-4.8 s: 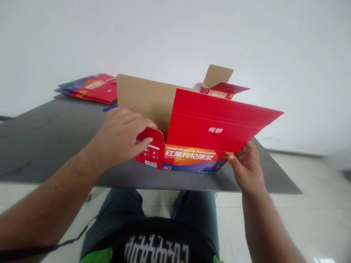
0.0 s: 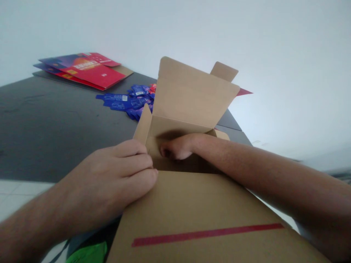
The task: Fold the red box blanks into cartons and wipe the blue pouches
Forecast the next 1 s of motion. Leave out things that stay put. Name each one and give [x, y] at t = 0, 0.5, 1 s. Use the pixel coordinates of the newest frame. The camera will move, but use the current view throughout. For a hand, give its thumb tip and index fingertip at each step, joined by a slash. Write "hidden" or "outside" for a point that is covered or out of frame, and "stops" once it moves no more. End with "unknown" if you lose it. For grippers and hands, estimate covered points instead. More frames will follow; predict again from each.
right hand: [176, 159]/[165, 159] [174, 162]/[167, 161] [154, 152]/[152, 152]

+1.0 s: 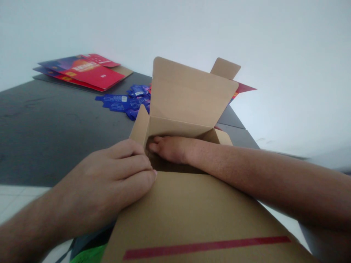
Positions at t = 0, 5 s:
right hand: [154, 152]/[152, 153] [168, 172]/[174, 169]

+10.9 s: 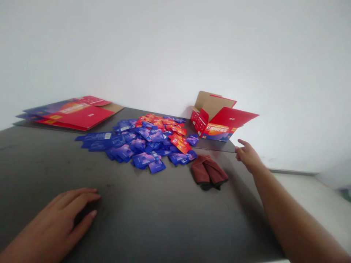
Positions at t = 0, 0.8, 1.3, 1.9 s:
left hand: [91, 211]/[102, 199] [98, 197]/[102, 194] [99, 158]/[100, 156] [80, 120]/[80, 123]
right hand: [234, 147]/[237, 140] [173, 175]/[169, 170] [167, 178]/[165, 178] [167, 177]/[165, 178]

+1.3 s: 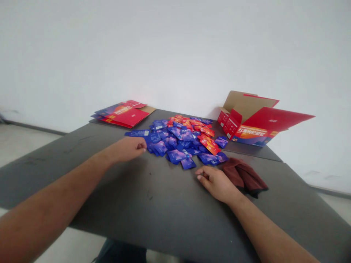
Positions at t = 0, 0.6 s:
left hand: [143, 150]/[144, 149] [128, 120]/[127, 122]

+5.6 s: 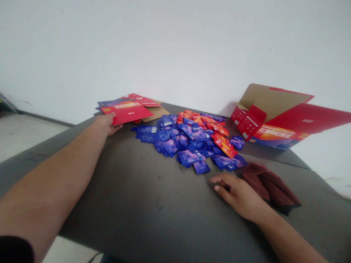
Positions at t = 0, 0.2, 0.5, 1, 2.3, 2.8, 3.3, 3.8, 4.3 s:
red printed carton blank: [131, 110] [130, 109] [119, 103] [140, 98] [300, 154] [257, 184] [246, 192] [242, 194] [235, 197]
left hand: [118, 108]/[119, 111] [117, 106]/[117, 108] [107, 107]/[104, 105] [118, 109]/[114, 105] outside [152, 174]/[143, 142] [175, 189]/[185, 168] [173, 180]/[174, 171] [165, 181]/[167, 170]

